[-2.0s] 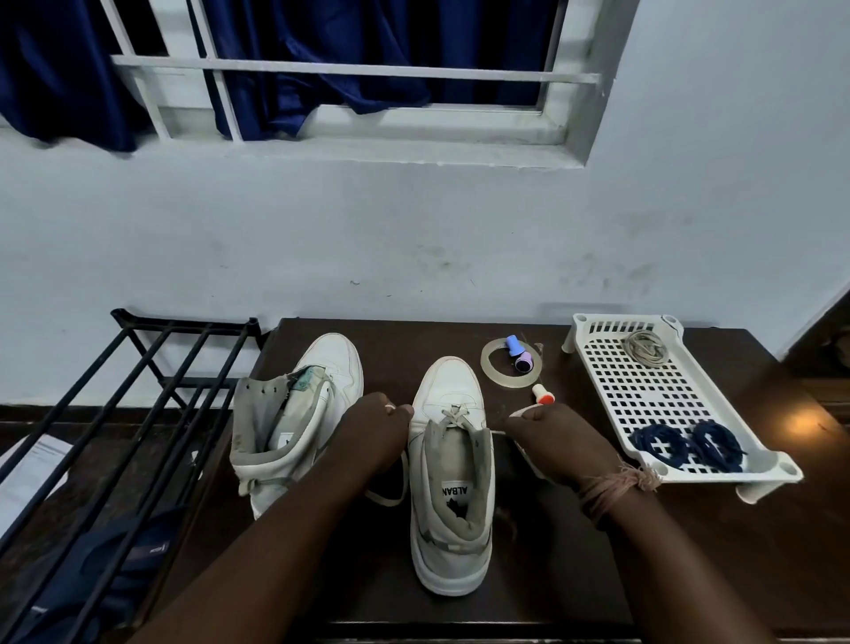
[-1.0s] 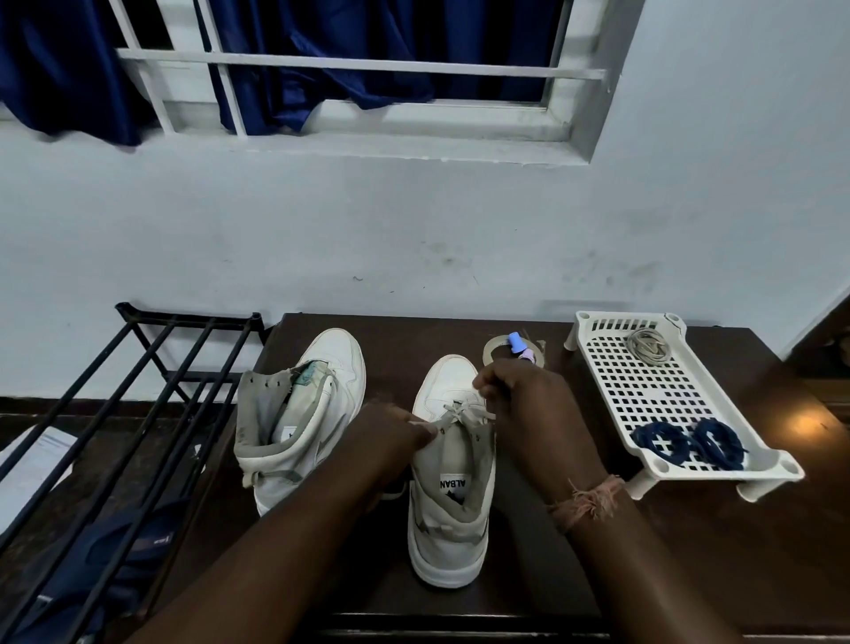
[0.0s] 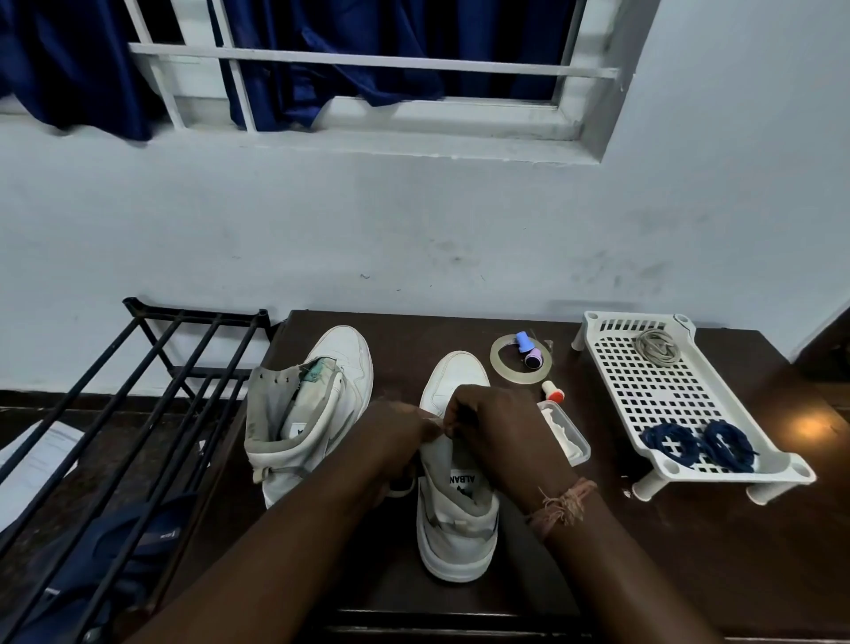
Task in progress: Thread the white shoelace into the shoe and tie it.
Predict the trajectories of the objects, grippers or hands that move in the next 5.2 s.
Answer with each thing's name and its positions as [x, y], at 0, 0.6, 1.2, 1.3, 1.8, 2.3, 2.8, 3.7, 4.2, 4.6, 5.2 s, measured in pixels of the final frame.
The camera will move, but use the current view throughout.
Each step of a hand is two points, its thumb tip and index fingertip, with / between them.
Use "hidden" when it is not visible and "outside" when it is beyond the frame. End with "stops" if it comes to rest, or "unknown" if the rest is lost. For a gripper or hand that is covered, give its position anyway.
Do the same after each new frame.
white high-top sneaker: [456, 473] [452, 467] [456, 464] [457, 464] [459, 460] [459, 460] [459, 457] [468, 460] stops
white shoelace: [446, 425] [455, 410] [450, 407] [411, 413] [402, 412] [403, 447] [406, 435] [438, 376] [429, 365] [477, 383] [485, 393]
left hand: [440, 425]/[441, 438] [426, 394]/[450, 421] [424, 395]/[426, 391] [392, 365]/[399, 357] [405, 336]/[409, 371] [440, 379]/[433, 413] [404, 361]/[401, 392] [437, 326]/[453, 303] [393, 336]/[391, 329] [463, 372]/[476, 374] [485, 379]/[489, 383]
right hand: [463, 424]/[451, 432] [465, 425]/[451, 403] [487, 435]/[494, 410] [488, 432]/[499, 412] [490, 429]/[506, 409] [494, 423]/[507, 408] [493, 428]/[518, 402] [454, 364]/[458, 347] [534, 368]/[528, 379] [487, 384]/[489, 374] [494, 389]/[506, 388]

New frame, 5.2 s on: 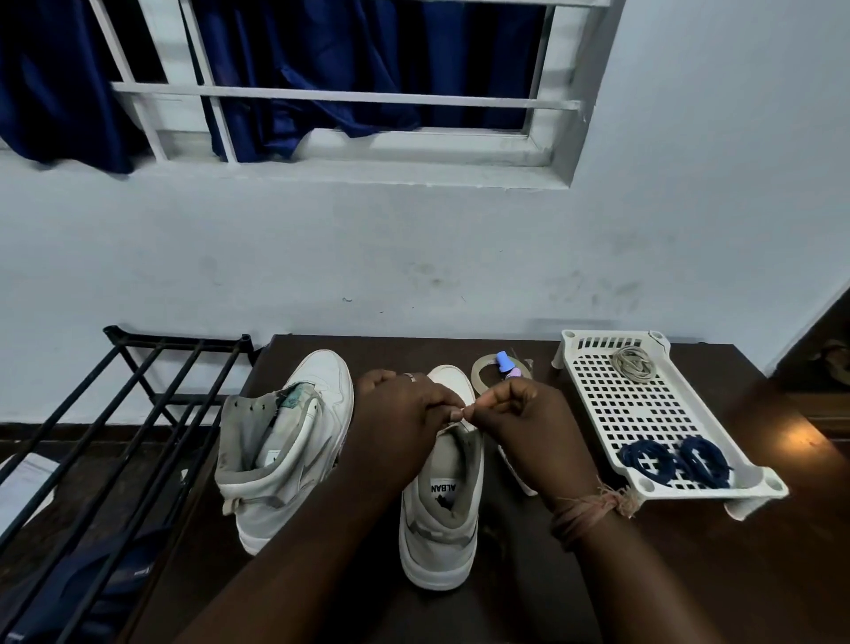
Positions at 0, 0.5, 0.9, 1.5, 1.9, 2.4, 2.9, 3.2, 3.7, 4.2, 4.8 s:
white shoelace: [458, 416] [458, 433] [463, 436] [464, 429] [465, 426] [457, 424] [457, 426] [495, 424] [488, 420] [488, 426] [472, 427]
left hand: [457, 402]/[462, 405] [456, 421]/[444, 425] [461, 422]/[454, 426] [462, 435]/[461, 433] [454, 430]/[451, 439] [451, 439]/[436, 405] [451, 439]/[436, 410] [443, 440]/[424, 410] [441, 437]/[422, 411] [438, 435]/[419, 412] [435, 432]/[429, 429]
right hand: [467, 412]/[479, 411] [491, 439]/[485, 443] [490, 447]/[478, 455] [476, 448]/[469, 460] [477, 451]/[465, 460] [534, 403]/[526, 399] [500, 440]/[484, 445] [604, 373]/[598, 367] [522, 382]/[502, 404] [508, 373]/[508, 404] [505, 430]/[507, 457]

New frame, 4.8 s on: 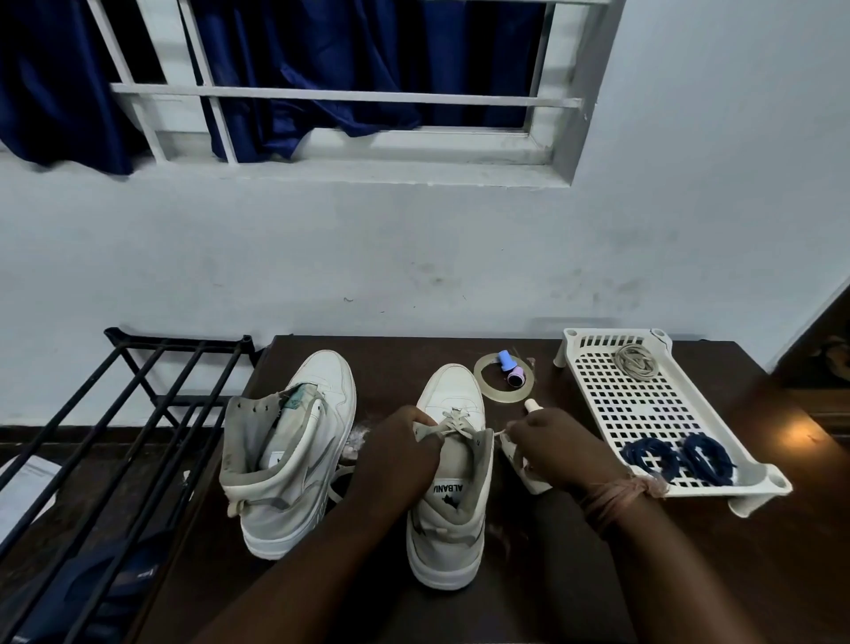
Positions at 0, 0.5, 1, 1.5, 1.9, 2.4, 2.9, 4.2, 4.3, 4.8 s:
white shoelace: [475, 426] [462, 424] [464, 421] [490, 433] [446, 421] [432, 436] [437, 418] [387, 419] [393, 434] [423, 426]
left hand: [439, 431]/[432, 428] [421, 421]/[424, 424] [405, 414]/[415, 413] [446, 423]/[437, 439] [424, 427]/[431, 436] [432, 411]/[440, 427] [413, 418]/[420, 417] [372, 347]/[382, 387] [373, 356]/[378, 395] [409, 433]/[397, 454]
right hand: [509, 429]/[512, 456] [488, 427]/[527, 458] [497, 431]/[524, 457] [507, 387]/[491, 375] [448, 420]/[438, 416] [454, 433]/[453, 449] [457, 436]/[463, 418] [470, 444]/[500, 419] [476, 442]/[505, 425] [466, 432]/[481, 423]

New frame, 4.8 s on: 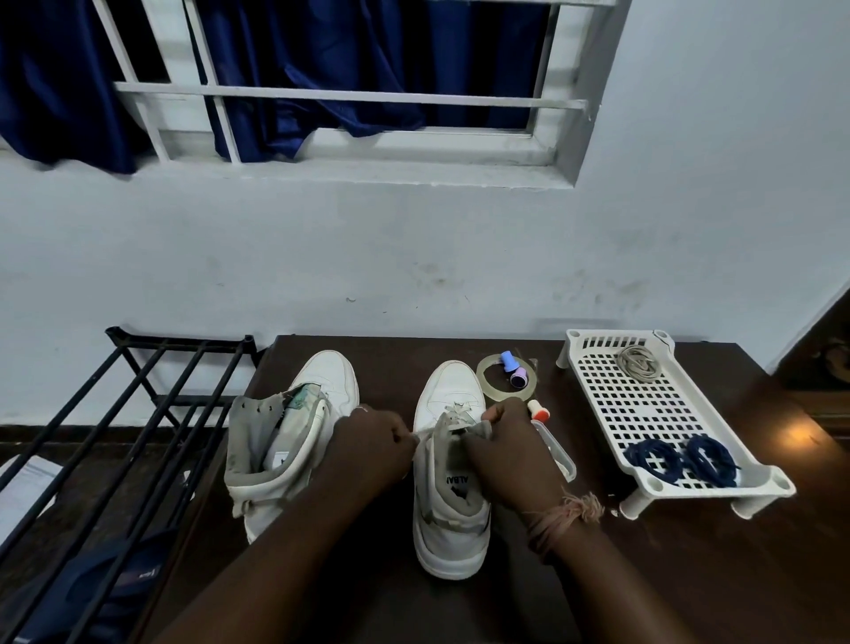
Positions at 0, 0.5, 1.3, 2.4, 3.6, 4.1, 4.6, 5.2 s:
white high-top sneaker: [450, 471] [451, 485] [451, 485] [463, 483] [456, 470] stops
white shoelace: [428, 426] [425, 400] [446, 407] [473, 434] [464, 419] [476, 425] [475, 423] [461, 419]
left hand: [413, 433]/[402, 454] [416, 345]/[440, 320] [428, 388]/[427, 399] [461, 439]/[445, 444] [471, 435]/[443, 414] [468, 435]/[442, 419] [455, 439]/[451, 420] [426, 392]/[440, 434]
right hand: [471, 433]/[486, 424] [420, 395]/[422, 402] [502, 398]/[473, 395] [492, 430]/[484, 453] [489, 435]/[487, 449] [482, 417]/[516, 461] [487, 433]/[496, 439] [486, 435]/[488, 434]

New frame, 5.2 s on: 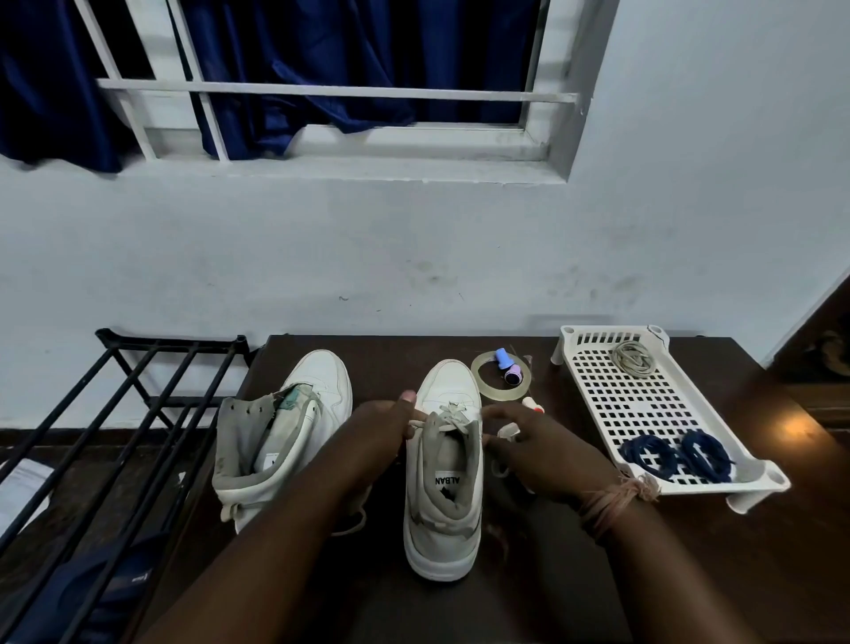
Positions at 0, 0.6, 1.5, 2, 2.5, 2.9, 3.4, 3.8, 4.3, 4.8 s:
white high-top sneaker: [444, 470] [444, 470] [445, 474] [442, 475] [441, 475] [442, 474] [441, 473] [446, 471] [445, 473] [441, 487]
white shoelace: [453, 418] [450, 420] [460, 414] [439, 420] [436, 415] [389, 459] [388, 428] [382, 461] [408, 429] [416, 390]
left hand: [418, 391]/[432, 433] [401, 407]/[405, 430] [433, 414]/[433, 433] [427, 418]/[431, 431] [417, 420]/[427, 422] [391, 384]/[392, 400] [363, 337]/[375, 366] [398, 385]/[399, 413] [413, 400]/[401, 433] [405, 341]/[428, 318]
right hand: [478, 434]/[480, 433] [496, 430]/[525, 452] [477, 404]/[467, 401] [453, 423]/[445, 431] [455, 430]/[450, 405] [454, 436]/[485, 426] [470, 433]/[484, 424] [481, 432]/[486, 421] [449, 433]/[461, 414] [401, 398]/[404, 389]

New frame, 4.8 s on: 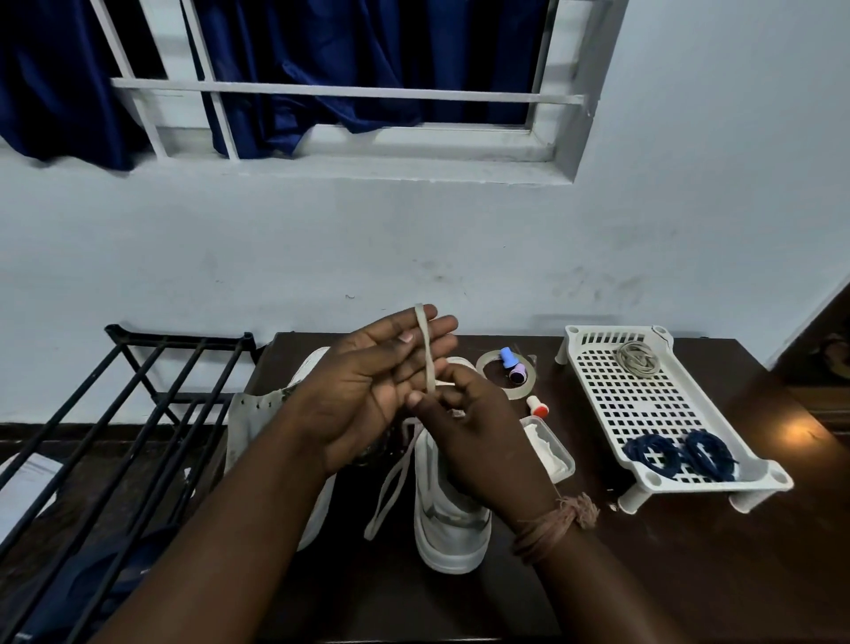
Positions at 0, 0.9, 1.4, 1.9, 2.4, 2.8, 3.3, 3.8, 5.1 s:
white high-top sneaker: [448, 489] [448, 489] [456, 474] [462, 482] [465, 485] [463, 469] [461, 464] stops
white shoelace: [425, 385] [461, 400] [461, 416] [480, 426] [485, 427] [482, 417] [476, 415] [478, 421] [463, 417]
left hand: [414, 337]/[436, 315] [454, 382]/[458, 356] [462, 398]/[464, 403] [479, 420]/[471, 424] [477, 418]/[465, 430] [482, 435]/[456, 395] [464, 435]/[439, 417] [459, 435]/[441, 410] [420, 402]/[412, 418]
right hand: [410, 393]/[413, 385] [476, 391]/[480, 385] [480, 422]/[485, 442] [495, 428]/[481, 437] [501, 427]/[491, 440] [540, 407]/[523, 396] [514, 380]/[514, 420] [485, 399]/[505, 405] [518, 408]/[549, 435]

